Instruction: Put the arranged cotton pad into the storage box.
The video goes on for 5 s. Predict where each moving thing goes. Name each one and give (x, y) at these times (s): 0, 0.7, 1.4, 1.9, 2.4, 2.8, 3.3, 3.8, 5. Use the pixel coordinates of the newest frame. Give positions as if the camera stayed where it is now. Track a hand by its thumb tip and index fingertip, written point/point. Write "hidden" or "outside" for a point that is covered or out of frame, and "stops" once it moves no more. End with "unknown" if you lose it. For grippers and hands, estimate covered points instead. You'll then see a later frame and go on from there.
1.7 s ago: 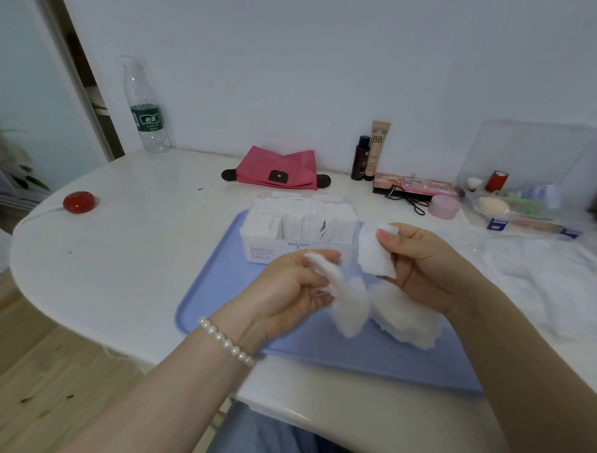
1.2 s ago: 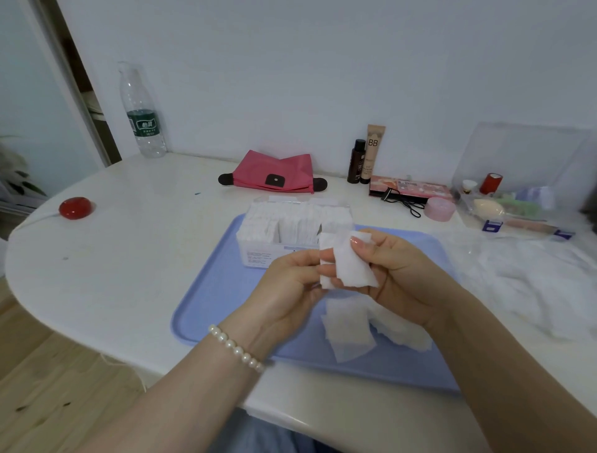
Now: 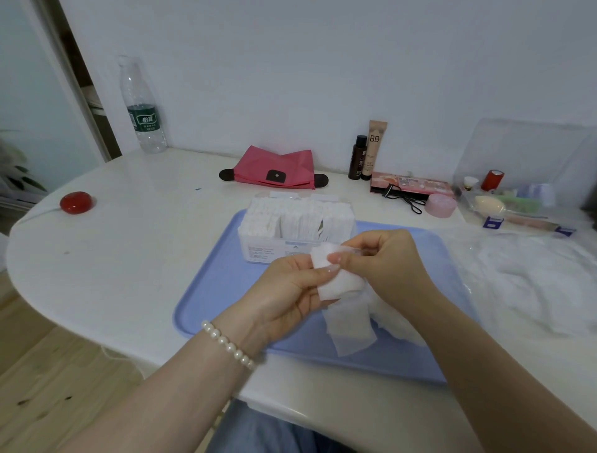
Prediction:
stack of white cotton pads: (336, 273) (308, 269) (314, 270) (332, 267) (337, 273) (333, 283) (344, 280) (332, 277) (306, 265)
thin white cotton pad: (350, 327) (350, 327) (356, 248) (343, 258) (346, 263) (365, 260) (345, 279) hidden hidden
loose bunch of white cotton pads: hidden hidden hidden hidden hidden hidden hidden (401, 306) (341, 276)
left hand: (338, 268)/(353, 261) (297, 247)/(311, 253) (303, 252)/(320, 253) (319, 242)/(343, 250) (335, 297)/(351, 267) (333, 274)/(349, 266) (324, 240)/(358, 260) (333, 278)/(328, 244) (339, 279)/(325, 253)
right hand: (329, 256)/(333, 255) (341, 294)/(340, 280) (351, 255)/(352, 239) (339, 261)/(351, 248) (347, 235)/(345, 249) (363, 242)/(361, 249) (334, 264)/(344, 260) (386, 282)/(384, 273) (343, 274)/(331, 261)

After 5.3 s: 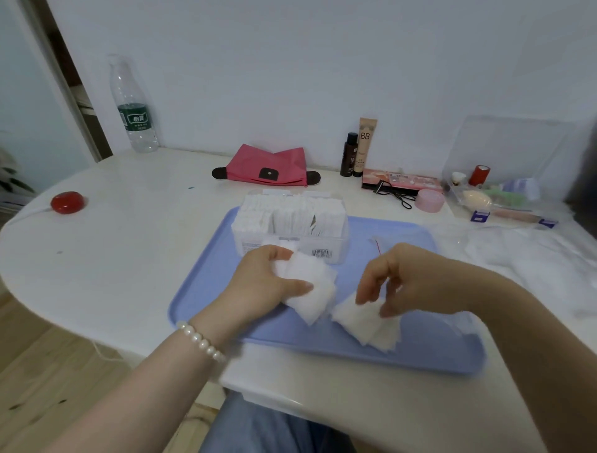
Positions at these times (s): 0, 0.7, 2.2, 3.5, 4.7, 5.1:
stack of white cotton pads: (283, 257) (297, 240) (319, 259) (339, 249) (296, 213) (286, 201)
small pile of white cotton pads: (368, 321) (368, 321) (371, 325) (350, 246) hidden hidden
left hand: (312, 284)/(295, 257) (295, 242)/(305, 228) (310, 250)/(305, 244) (309, 239)/(333, 246) (255, 205)/(258, 198) (296, 220)/(281, 192)
right hand: (377, 313)/(358, 306) (379, 274)/(364, 274) (393, 333)/(356, 315) (352, 240)/(346, 239) (298, 202)/(303, 181) (310, 199)/(284, 186)

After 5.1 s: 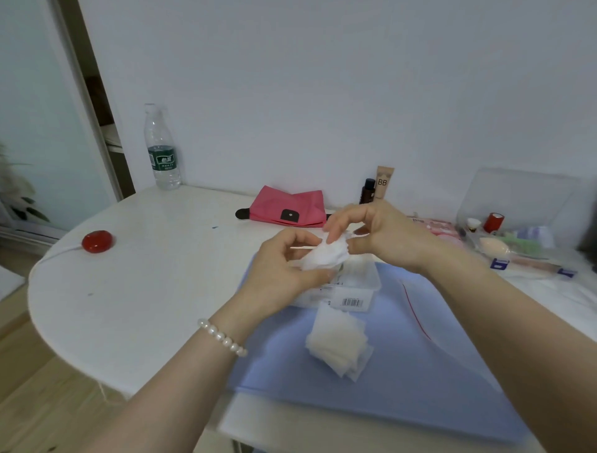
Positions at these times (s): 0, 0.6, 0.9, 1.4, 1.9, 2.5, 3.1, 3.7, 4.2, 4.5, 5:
stack of white cotton pads: (326, 255) (342, 248) (336, 265) (320, 271) (320, 273) hidden hidden hidden hidden hidden hidden
loose bunch of white cotton pads: (338, 341) (338, 341) (338, 341) (338, 341) (338, 341) (333, 337) (347, 294) (355, 247) (341, 245) (352, 254) (358, 259)
left hand: (336, 273)/(321, 245) (333, 262)/(337, 242) (300, 259)/(302, 243) (299, 266)/(311, 260) (301, 248)/(303, 235) (323, 266)/(321, 251) (355, 299)/(332, 274) (363, 231)/(371, 230) (353, 230)/(369, 222) (358, 232)/(378, 227) (369, 249)/(371, 237)
right hand: (348, 252)/(327, 242) (340, 232)/(343, 214) (341, 262)/(352, 249) (330, 269)/(332, 257) (324, 259)/(322, 267) (350, 316)/(365, 319) (346, 308)/(347, 285) (392, 239)/(385, 241) (406, 225)/(406, 227) (390, 236)/(393, 232) (430, 222)/(429, 212)

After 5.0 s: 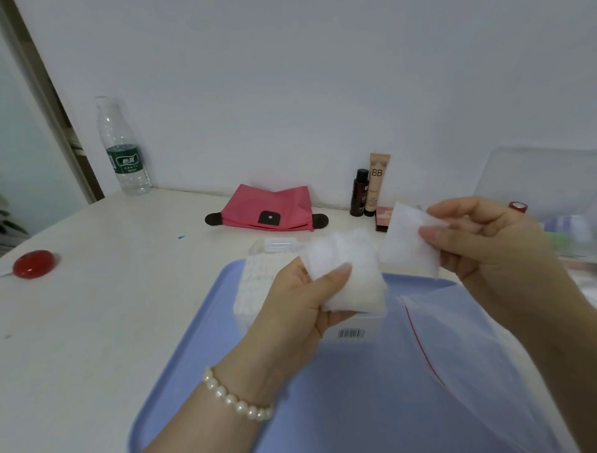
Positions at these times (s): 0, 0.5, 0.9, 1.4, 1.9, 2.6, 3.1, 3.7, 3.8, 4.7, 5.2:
loose bunch of white cotton pads: (347, 271) (367, 286) (367, 290) (365, 287) (360, 281) (369, 294) (366, 293) (364, 293) (363, 292) (358, 283) (363, 281)
left hand: (350, 270)/(357, 249) (358, 317)/(381, 275) (357, 313)/(383, 274) (339, 253)/(368, 256) (335, 248)/(368, 260) (370, 322)/(388, 272) (367, 296)/(385, 272) (336, 259)/(366, 255) (332, 259)/(364, 255) (367, 287)/(371, 254) (344, 258)/(378, 255)
right hand: (436, 232)/(434, 215) (371, 271)/(377, 249) (367, 268)/(374, 233) (361, 268)/(376, 248) (367, 260)/(386, 259) (363, 278)/(376, 273) (359, 269)/(379, 248) (372, 257)/(387, 268) (372, 260)/(388, 270) (405, 236)/(429, 226) (366, 261)/(387, 261)

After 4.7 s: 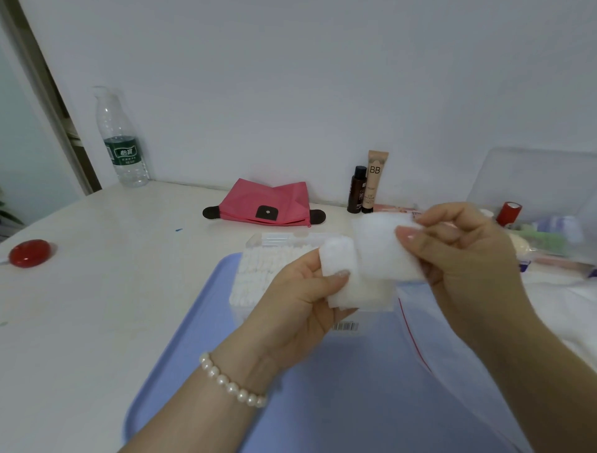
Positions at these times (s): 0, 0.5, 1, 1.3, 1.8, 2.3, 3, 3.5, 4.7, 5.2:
loose bunch of white cotton pads: (353, 277) (358, 275) (351, 269) (351, 268) (345, 269) (354, 263) (353, 276) (369, 301) (321, 277) (308, 278)
left hand: (361, 280)/(366, 248) (339, 251)/(372, 250) (358, 282)/(360, 244) (361, 283)/(362, 244) (325, 249)/(362, 249) (347, 266)/(360, 248) (372, 282)/(373, 262) (403, 321)/(406, 297) (299, 283)/(301, 277) (285, 280)/(296, 271)
right hand: (400, 230)/(423, 221) (361, 255)/(382, 255) (351, 268)/(380, 248) (343, 273)/(360, 258) (343, 273)/(359, 271) (376, 250)/(388, 242) (356, 262)/(379, 236) (361, 238)/(339, 265) (315, 274)/(339, 255) (326, 288)/(329, 267)

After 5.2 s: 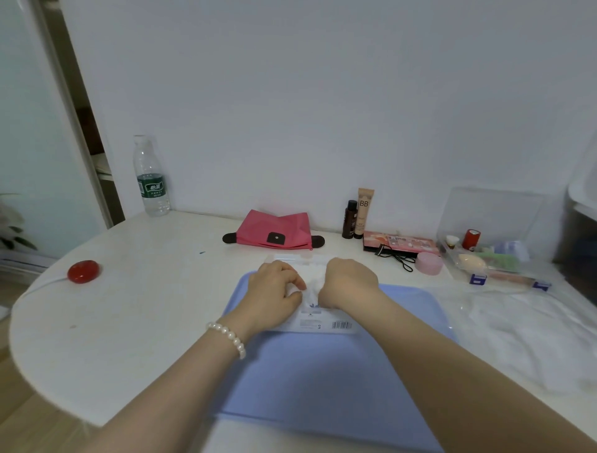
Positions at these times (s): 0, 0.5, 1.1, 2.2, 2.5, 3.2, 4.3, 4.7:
clear zip bag of cotton pads: (520, 334) (520, 334) (520, 334) (535, 336) (524, 337) (498, 339) (438, 339) (425, 335)
left hand: (298, 288)/(306, 283) (292, 271)/(294, 273) (325, 301)/(325, 267) (407, 317)/(412, 315) (394, 319)/(420, 315) (474, 333)/(456, 343) (426, 326)/(406, 339) (413, 339)/(418, 334)
right hand: (329, 294)/(331, 279) (320, 283)/(320, 296) (332, 288)/(331, 299) (433, 346)/(469, 306) (441, 343)/(456, 327) (512, 316)/(519, 333) (479, 282)/(481, 302) (463, 307)/(454, 311)

